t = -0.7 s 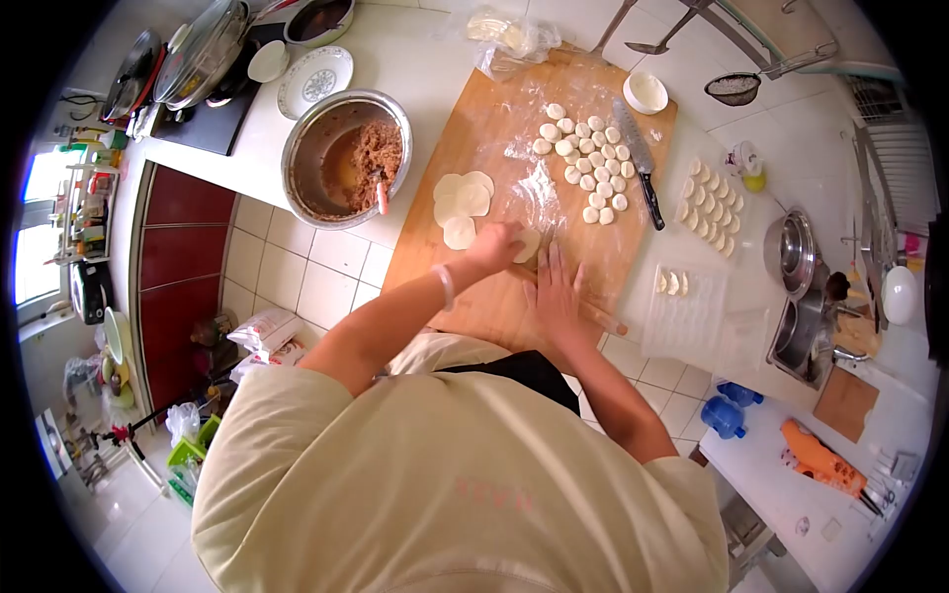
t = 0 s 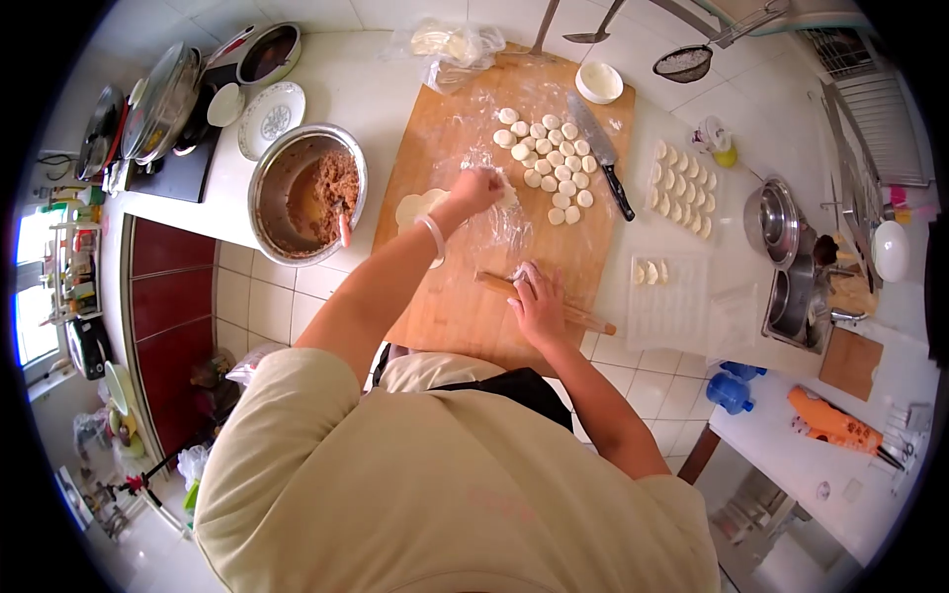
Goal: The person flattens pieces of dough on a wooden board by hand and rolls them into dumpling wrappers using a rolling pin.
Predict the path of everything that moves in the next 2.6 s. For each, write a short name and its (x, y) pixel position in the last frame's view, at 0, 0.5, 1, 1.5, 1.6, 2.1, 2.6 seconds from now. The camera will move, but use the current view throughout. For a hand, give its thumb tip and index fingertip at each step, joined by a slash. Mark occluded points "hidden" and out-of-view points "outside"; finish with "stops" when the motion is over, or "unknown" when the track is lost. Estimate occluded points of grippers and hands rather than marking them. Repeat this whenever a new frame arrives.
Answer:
wooden rolling pin: (546, 302) (558, 284) (552, 289) (543, 301) (544, 298) (548, 282) (548, 285)
flattened dough piece: (500, 190) (515, 265) (505, 268) (499, 262) (501, 265) (504, 259) (507, 253)
left hand: (498, 193)/(498, 187) (518, 252)/(512, 247) (506, 258)/(504, 250) (501, 247)/(499, 239) (498, 256)/(497, 247) (501, 247)/(499, 243) (500, 246)/(496, 239)
right hand: (510, 301)/(517, 283) (527, 252)/(541, 225) (520, 264)/(535, 238) (510, 297)/(525, 268) (513, 273)/(527, 243) (518, 250)/(533, 218) (515, 256)/(530, 224)

